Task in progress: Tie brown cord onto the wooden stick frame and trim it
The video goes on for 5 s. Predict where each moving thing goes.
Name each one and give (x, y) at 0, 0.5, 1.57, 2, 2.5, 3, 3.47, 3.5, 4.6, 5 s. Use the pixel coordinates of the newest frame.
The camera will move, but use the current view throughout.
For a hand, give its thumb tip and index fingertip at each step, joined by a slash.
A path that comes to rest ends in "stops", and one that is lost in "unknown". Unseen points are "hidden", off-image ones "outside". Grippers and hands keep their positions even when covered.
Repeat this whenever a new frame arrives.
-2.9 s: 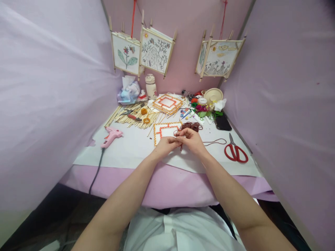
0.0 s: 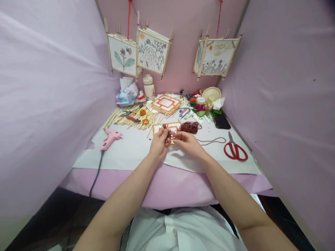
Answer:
long brown cord: (170, 135) (173, 135) (179, 138) stops
left hand: (169, 129)/(170, 131) (175, 132)/(174, 134) (177, 142)/(181, 136) (175, 138)/(177, 137) stops
right hand: (173, 140)/(172, 136) (174, 137)/(171, 138) (177, 137)/(179, 142) (180, 133)/(178, 137) (179, 134)/(179, 136) (178, 135)/(178, 134) stops

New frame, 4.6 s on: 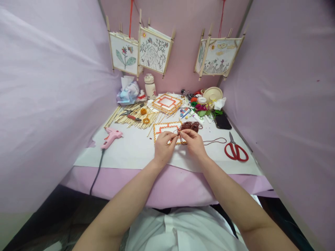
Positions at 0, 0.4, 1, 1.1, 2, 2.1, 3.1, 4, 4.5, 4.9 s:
long brown cord: (180, 135) (180, 135) (181, 133) (185, 132) (179, 136) (179, 136) (181, 136) (182, 137) (176, 135) (172, 138)
short brown cord bundle: hidden hidden (177, 137) (175, 133) (137, 138) stops
left hand: (177, 137)/(179, 136) (177, 137)/(179, 137) (178, 138)/(179, 138) (173, 134)/(174, 135) (178, 131)/(183, 137) (179, 132)/(182, 138) (182, 137)/(181, 140) (183, 137)/(184, 143) (178, 134)/(178, 136) (170, 130)/(169, 130)
right hand: (181, 133)/(181, 133) (180, 133)/(180, 132) (185, 129)/(185, 129) (191, 127)/(190, 127) (181, 135)/(181, 137) (181, 134)/(180, 136) (182, 134)/(177, 134) (183, 132)/(182, 135) (180, 134)/(177, 132) (176, 140)/(175, 141)

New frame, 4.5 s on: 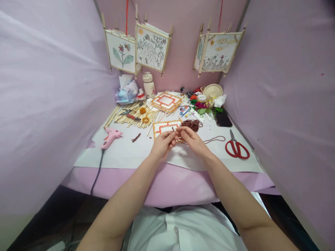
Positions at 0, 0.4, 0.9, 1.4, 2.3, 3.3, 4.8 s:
long brown cord: (176, 133) (172, 136) (175, 136) (178, 138) (181, 141) (185, 138) (179, 141)
left hand: (178, 133)/(178, 135) (169, 128)/(169, 129) (175, 133)/(173, 135) (180, 139)/(180, 143) (181, 144)/(176, 150) (174, 133)/(177, 133) (179, 139)/(180, 135)
right hand: (180, 132)/(177, 131) (176, 139)/(175, 140) (180, 136)/(178, 137) (181, 135)/(179, 134) (182, 142)/(180, 142) (187, 133)/(188, 136) (182, 138)/(183, 142)

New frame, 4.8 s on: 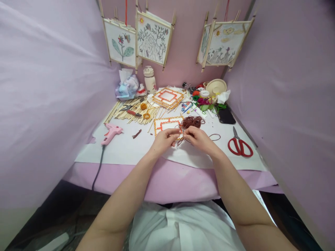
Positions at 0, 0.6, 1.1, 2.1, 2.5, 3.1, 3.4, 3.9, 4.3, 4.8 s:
long brown cord: (181, 138) (182, 137) (180, 133) (178, 134) (182, 137) (183, 137) (184, 136) (184, 135) (173, 131) (176, 132)
left hand: (180, 136)/(181, 131) (182, 139)/(185, 138) (177, 132)/(179, 133) (179, 131)/(179, 132) (182, 133)/(183, 135) (184, 134)/(183, 136) (184, 135)/(184, 137) (186, 139)/(185, 139) (175, 128)/(174, 128) (179, 134)/(177, 135)
right hand: (184, 135)/(185, 139) (184, 134)/(184, 138) (183, 133)/(183, 133) (179, 133)/(180, 129) (182, 132)/(180, 130) (184, 131)/(184, 133) (185, 129)/(185, 131) (186, 127)/(186, 129) (176, 140)/(176, 137) (182, 135)/(179, 137)

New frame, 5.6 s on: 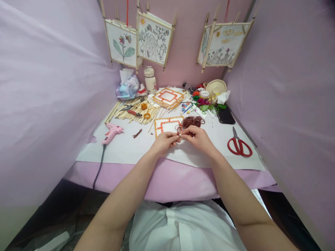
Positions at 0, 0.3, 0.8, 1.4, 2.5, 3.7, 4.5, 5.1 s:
long brown cord: (179, 133) (180, 133) (181, 135) (180, 135) (176, 130) (183, 136) (183, 134) (184, 139)
left hand: (182, 137)/(181, 138) (182, 137)/(181, 138) (182, 139)/(182, 140) (184, 138)/(182, 140) (177, 130)/(178, 130) (184, 137)/(181, 141) (180, 135)/(181, 137) (186, 135)/(183, 140)
right hand: (182, 135)/(182, 136) (183, 134)/(183, 136) (182, 135)/(183, 136) (181, 137)/(181, 136) (177, 134)/(176, 136) (185, 133)/(185, 136) (185, 132)/(185, 133) (186, 128)/(185, 128)

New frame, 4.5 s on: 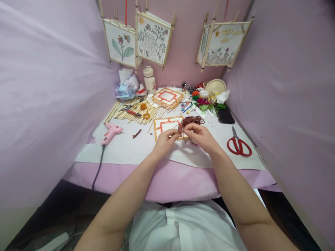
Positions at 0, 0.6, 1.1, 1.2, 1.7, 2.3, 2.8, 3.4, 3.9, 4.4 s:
left hand: (180, 135)/(180, 137) (185, 135)/(182, 140) (186, 138)/(183, 142) (186, 138)/(183, 142) (185, 138)/(183, 142) (175, 126)/(179, 125) (185, 134)/(184, 138) (183, 133)/(182, 135) (185, 135)/(182, 141) (185, 135)/(182, 140)
right hand: (185, 132)/(184, 133) (185, 128)/(185, 128) (187, 129)/(187, 131) (187, 129)/(188, 131) (186, 128)/(189, 125) (185, 130)/(187, 127) (184, 130)/(186, 127) (183, 131)/(184, 131) (182, 135)/(179, 133) (184, 133)/(182, 134)

